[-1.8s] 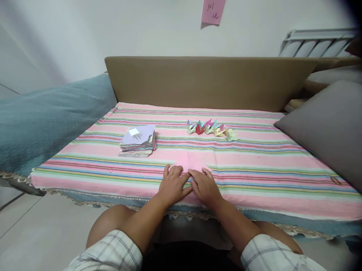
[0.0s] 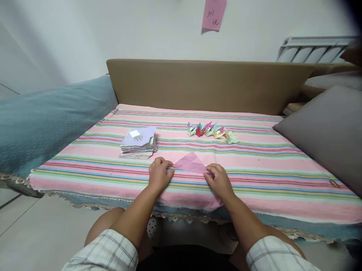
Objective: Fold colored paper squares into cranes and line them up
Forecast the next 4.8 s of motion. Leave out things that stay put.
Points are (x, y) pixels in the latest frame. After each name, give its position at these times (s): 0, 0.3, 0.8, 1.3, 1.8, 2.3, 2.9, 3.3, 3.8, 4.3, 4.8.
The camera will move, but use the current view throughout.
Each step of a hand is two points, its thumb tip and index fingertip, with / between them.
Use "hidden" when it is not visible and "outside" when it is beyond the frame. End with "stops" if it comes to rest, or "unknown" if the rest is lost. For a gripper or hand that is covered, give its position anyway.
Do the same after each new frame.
pink paper square: (190, 164) (189, 173) (190, 174) (190, 174) (191, 170) (193, 166) (182, 174) (183, 175) (183, 173) (183, 173) (189, 174)
left hand: (172, 170)/(173, 165) (167, 172)/(173, 174) (175, 174)/(177, 160) (182, 193)/(183, 168) (175, 175)/(179, 173) (175, 165)/(171, 166) (174, 165)/(171, 170) (179, 172)/(177, 168) (177, 170)/(174, 159) (177, 170)/(178, 174) (181, 185)/(184, 177)
right hand: (206, 173)/(204, 169) (212, 180)/(201, 178) (203, 180)/(200, 178) (202, 187)/(201, 172) (207, 175)/(201, 172) (211, 168)/(210, 162) (188, 179)/(186, 173) (187, 180)/(185, 174) (186, 177)/(185, 169) (186, 176)/(184, 171) (189, 177)/(188, 175)

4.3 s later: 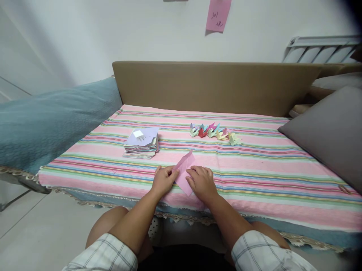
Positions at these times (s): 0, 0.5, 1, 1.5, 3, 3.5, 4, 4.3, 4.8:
pink paper square: (185, 173) (191, 174) (193, 175) (192, 174) (188, 176) stops
left hand: (179, 171)/(180, 175) (183, 186)/(186, 178) (185, 190)/(188, 181) (188, 201)/(185, 186) (182, 179)/(180, 165) stops
right hand: (188, 177)/(186, 171) (191, 177)/(190, 176) (196, 179)/(193, 180) (190, 180)/(186, 177) (197, 175)/(195, 165) (200, 176)/(192, 170) (198, 169)/(191, 166) (197, 172)/(189, 169) (197, 174)/(188, 173)

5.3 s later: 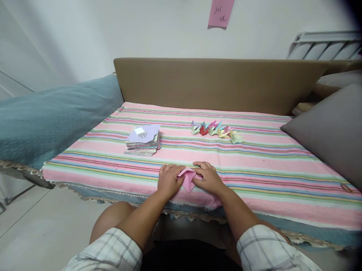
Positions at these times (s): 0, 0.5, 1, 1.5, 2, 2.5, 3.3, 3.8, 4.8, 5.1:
left hand: (183, 176)/(186, 167) (182, 177)/(188, 169) (185, 183)/(189, 171) (192, 196)/(189, 172) (191, 200)/(196, 179) (191, 200)/(195, 179) (184, 199)/(190, 178) (183, 192)/(180, 173) (180, 177)/(181, 168) (190, 183)/(191, 170)
right hand: (193, 178)/(188, 170) (194, 179)/(191, 173) (198, 178)/(196, 173) (202, 182)/(194, 181) (206, 180)/(197, 181) (208, 178)/(197, 179) (194, 175)/(188, 168) (188, 182)/(186, 170) (191, 170)/(191, 171) (195, 169)/(198, 167)

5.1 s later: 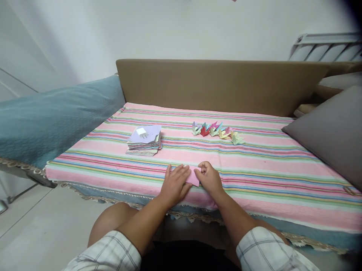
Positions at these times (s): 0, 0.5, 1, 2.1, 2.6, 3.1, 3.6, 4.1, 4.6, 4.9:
left hand: (191, 183)/(192, 171) (195, 194)/(194, 174) (194, 193)/(192, 173) (192, 198)/(194, 177) (184, 184)/(182, 172) (191, 182)/(191, 165) (192, 184)/(190, 165) (186, 186)/(184, 173) (187, 184)/(185, 170) (186, 184)/(185, 169)
right hand: (196, 170)/(199, 167) (196, 174)/(193, 175) (195, 180)/(192, 175) (193, 186)/(190, 170) (193, 186)/(190, 169) (193, 186)/(191, 170) (195, 181)/(192, 170) (197, 177)/(192, 170) stops

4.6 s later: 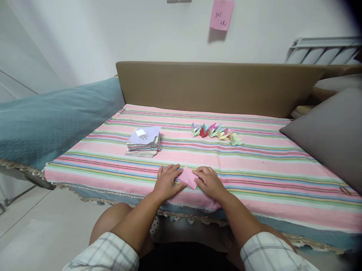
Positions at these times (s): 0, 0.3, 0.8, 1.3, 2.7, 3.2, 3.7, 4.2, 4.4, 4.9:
left hand: (186, 185)/(184, 171) (186, 185)/(184, 170) (187, 180)/(181, 176) (185, 178)/(187, 174) (181, 179)/(185, 173) (182, 178)/(184, 177) (183, 177)/(184, 177) (186, 179)/(188, 177) (188, 179)/(188, 177) (191, 188)/(190, 181)

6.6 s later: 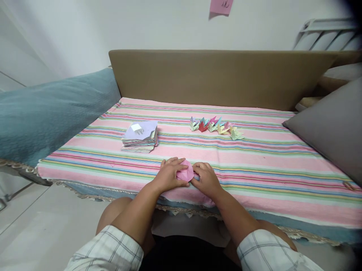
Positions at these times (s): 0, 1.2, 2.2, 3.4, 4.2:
pink paper square: (186, 171) (192, 170) (193, 172) (195, 173) (188, 176)
left hand: (188, 188)/(189, 168) (192, 182)/(189, 177) (193, 179)/(191, 174) (191, 175)/(193, 170) (182, 171)/(184, 167)
right hand: (191, 177)/(188, 171) (197, 170)/(194, 165) (199, 169)/(195, 169) (199, 169)/(195, 171) (196, 171)/(190, 167)

